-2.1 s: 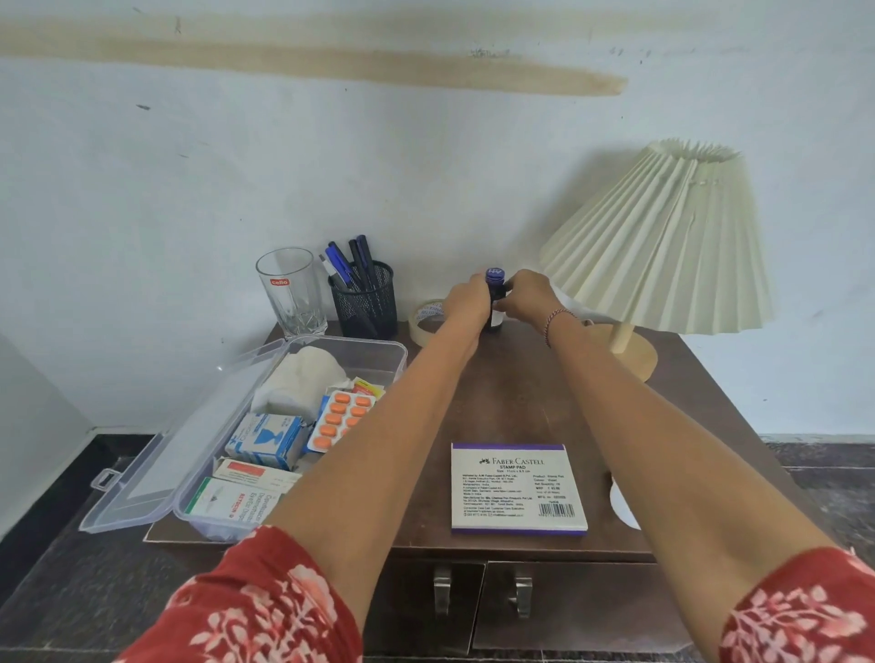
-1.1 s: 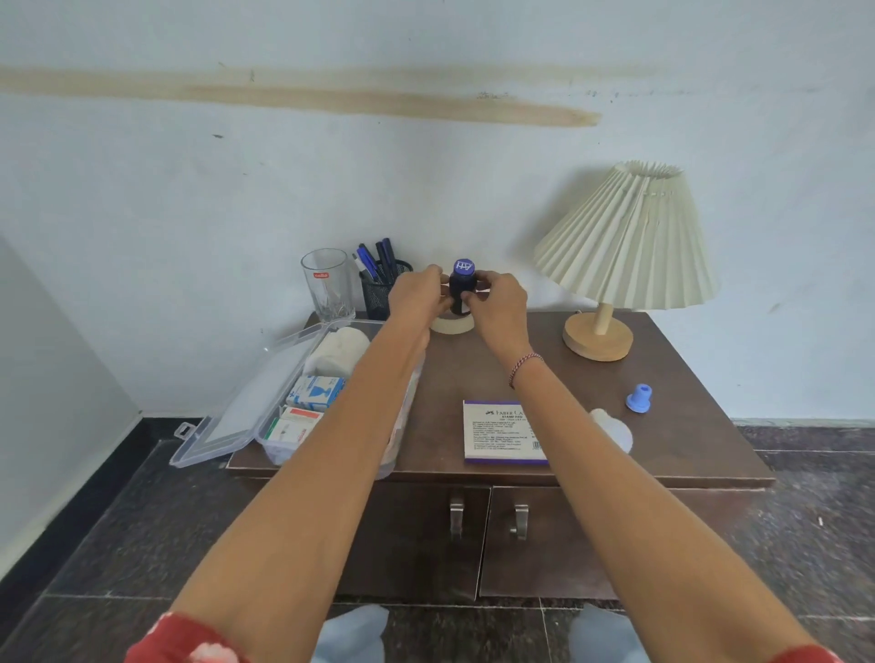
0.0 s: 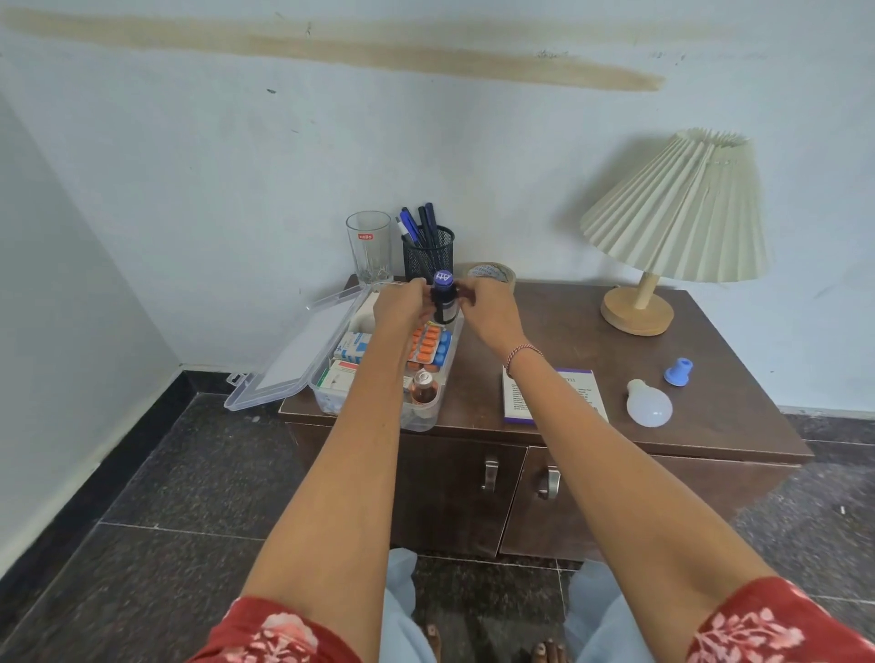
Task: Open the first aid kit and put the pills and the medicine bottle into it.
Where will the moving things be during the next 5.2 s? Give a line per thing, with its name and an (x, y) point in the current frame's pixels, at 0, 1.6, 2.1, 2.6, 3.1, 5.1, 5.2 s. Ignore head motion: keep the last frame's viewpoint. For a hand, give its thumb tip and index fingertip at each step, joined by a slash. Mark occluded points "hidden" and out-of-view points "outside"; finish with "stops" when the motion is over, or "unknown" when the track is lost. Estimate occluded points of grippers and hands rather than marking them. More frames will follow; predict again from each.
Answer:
dark medicine bottle with blue cap: (444, 298) (442, 298) (426, 298) (417, 304) (420, 302) hidden hidden
left hand: (420, 285)/(434, 292) (427, 292)/(430, 299) (406, 292)/(409, 297) (398, 296)/(411, 301) (371, 285)/(381, 290) unknown
right hand: (468, 296)/(457, 278) (462, 299)/(451, 285) (452, 296)/(431, 271) (439, 310)/(430, 296) (439, 301)/(428, 292) (258, 246)/(257, 249) (275, 230)/(260, 232)

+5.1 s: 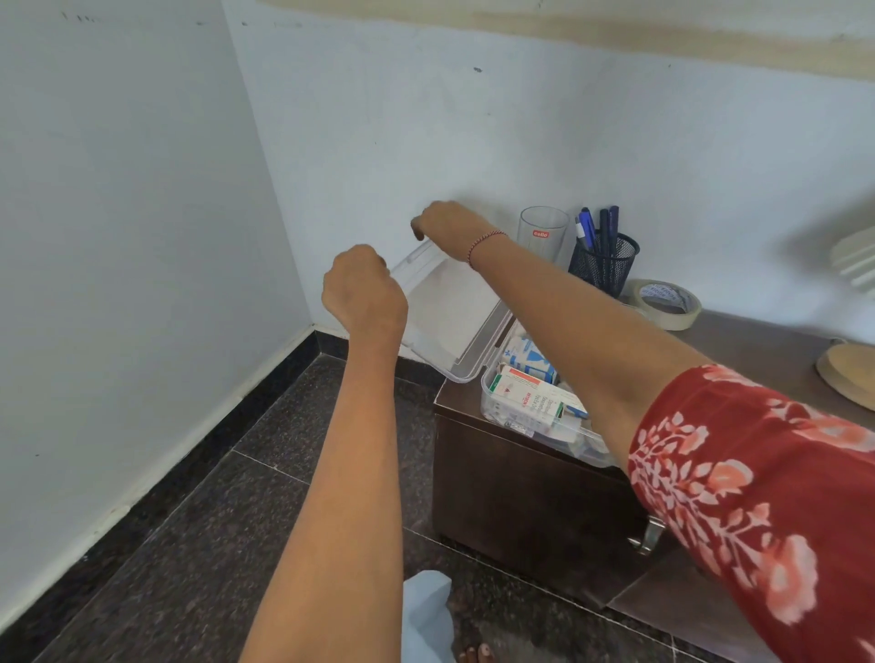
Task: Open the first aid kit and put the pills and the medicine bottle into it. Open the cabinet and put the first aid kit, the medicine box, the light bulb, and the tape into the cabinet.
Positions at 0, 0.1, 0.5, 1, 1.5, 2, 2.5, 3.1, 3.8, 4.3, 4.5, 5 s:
clear plastic first aid box: (526, 369) (530, 366) (559, 364) (582, 379) (593, 384) (572, 381) (565, 376) (556, 372) (554, 366) (549, 360) (551, 363) (552, 367)
right hand: (436, 229)/(431, 231) (458, 215)/(440, 215) (517, 179)/(506, 176) (625, 189)/(615, 193) (672, 278)/(664, 268) (641, 383)/(627, 370) (632, 404)/(623, 388) (619, 392)/(599, 359) (634, 404)/(612, 368) (630, 396)/(609, 362) (638, 399)/(616, 370) (750, 542)/(742, 531)

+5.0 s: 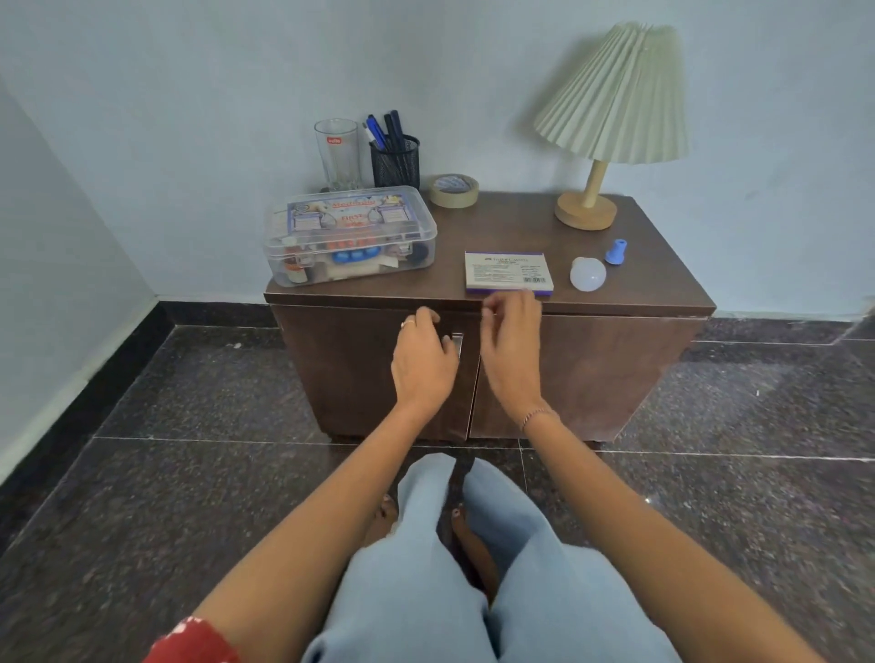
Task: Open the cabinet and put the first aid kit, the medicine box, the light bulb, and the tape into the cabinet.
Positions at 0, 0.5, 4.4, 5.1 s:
brown cabinet door: (588, 376) (581, 378) hidden (699, 495)
left hand: (444, 333)/(437, 317) (465, 354)/(451, 326) unknown
right hand: (489, 309)/(487, 306) (504, 355)/(519, 336) unknown

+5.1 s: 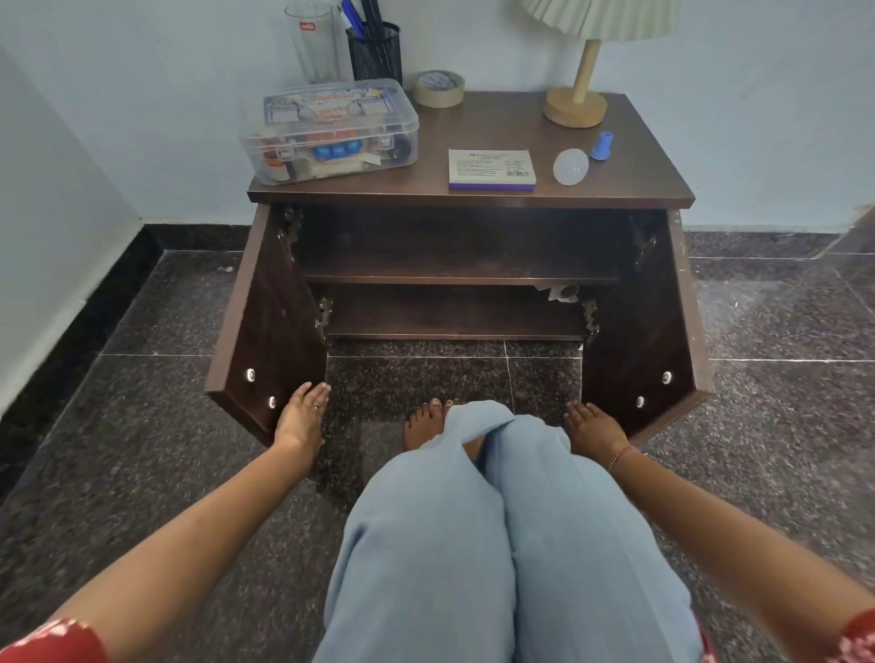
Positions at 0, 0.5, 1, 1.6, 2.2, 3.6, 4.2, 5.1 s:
clear plastic first aid box: (330, 130) (330, 130) (330, 130) (330, 130) (335, 121) (358, 229) (443, 278) (520, 248)
brown cabinet door: (647, 332) (678, 326) stops
right hand: (567, 433)/(572, 402) (522, 402)/(518, 362) (464, 332)/(453, 291) (410, 194)/(407, 138) (346, 157)/(360, 107) (410, 279)/(388, 212) (478, 321)/(466, 266) (541, 298)/(535, 247)

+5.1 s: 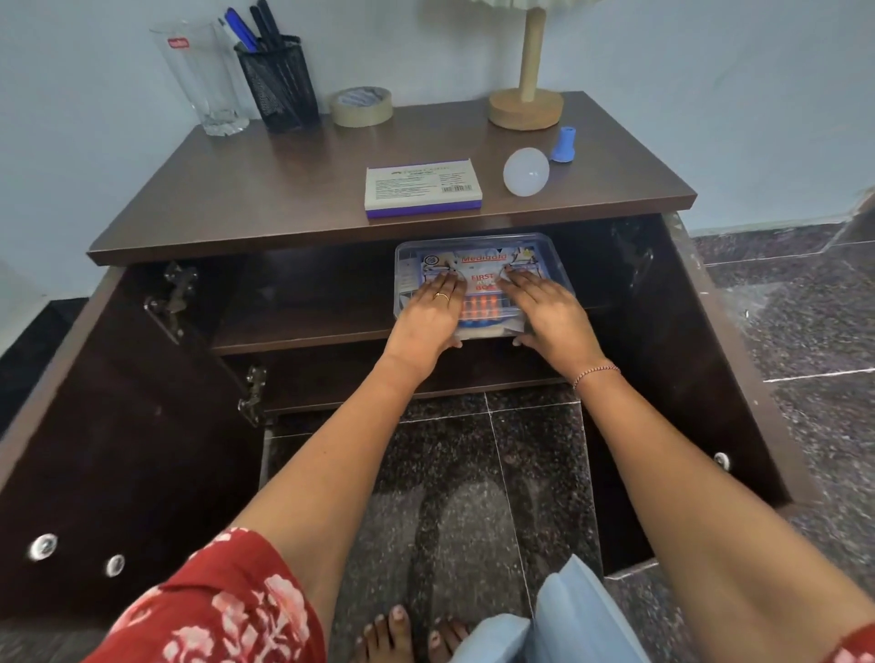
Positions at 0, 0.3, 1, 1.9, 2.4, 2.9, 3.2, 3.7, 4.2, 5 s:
clear plastic first aid box: (481, 283) (507, 275) (504, 262) stops
flat white and purple box: (422, 187) (422, 187) (422, 187) (422, 187) (417, 182) (411, 199) (403, 212) (372, 260) (366, 297) (375, 303)
left hand: (456, 334)/(461, 270) (502, 307)/(487, 260) (489, 275)/(485, 240) (438, 297)/(443, 278) (396, 228)/(398, 161) (369, 231)/(392, 175) (356, 260)/(383, 196) (325, 304)/(354, 239) (328, 331)/(351, 275) (359, 327)/(364, 295)
right hand: (518, 342)/(502, 279) (523, 326)/(527, 267) (525, 275)/(523, 244) (483, 311)/(479, 276) (476, 222)/(455, 153) (480, 226)/(448, 179) (477, 244)/(445, 193) (469, 292)/(416, 231) (442, 324)/(404, 275) (432, 322)/(407, 296)

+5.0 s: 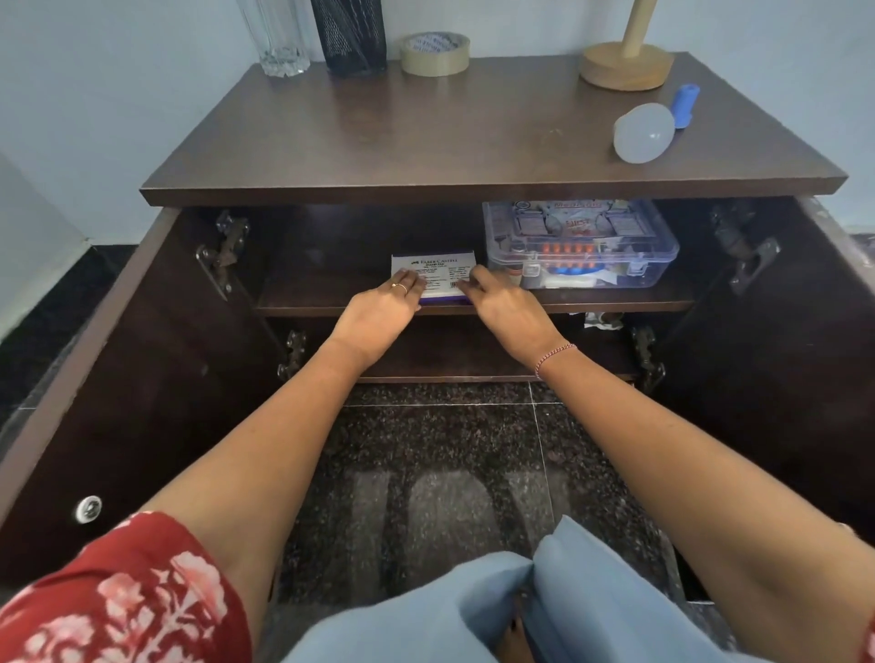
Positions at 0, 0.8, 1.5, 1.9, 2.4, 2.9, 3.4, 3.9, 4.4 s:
flat white and purple box: (435, 276) (438, 254) (446, 251) stops
white light bulb: (643, 133) (643, 133) (643, 133) (643, 133) (643, 133) (634, 135) (534, 129) (383, 228) (360, 272)
left hand: (412, 300)/(420, 266) (437, 304)/(423, 258) (458, 277)/(453, 236) (514, 201)/(507, 176) (630, 62)/(630, 20) (637, 144)/(611, 112) (529, 136)/(510, 108) (378, 244)/(357, 219) (358, 290)/(340, 268)
right hand: (492, 302)/(467, 271) (448, 295)/(458, 259) (479, 276)/(468, 231) (540, 217)/(522, 166) (709, 52)/(678, 21) (665, 127)/(653, 100) (550, 140)/(555, 104) (401, 240)/(403, 200) (374, 287)/(369, 250)

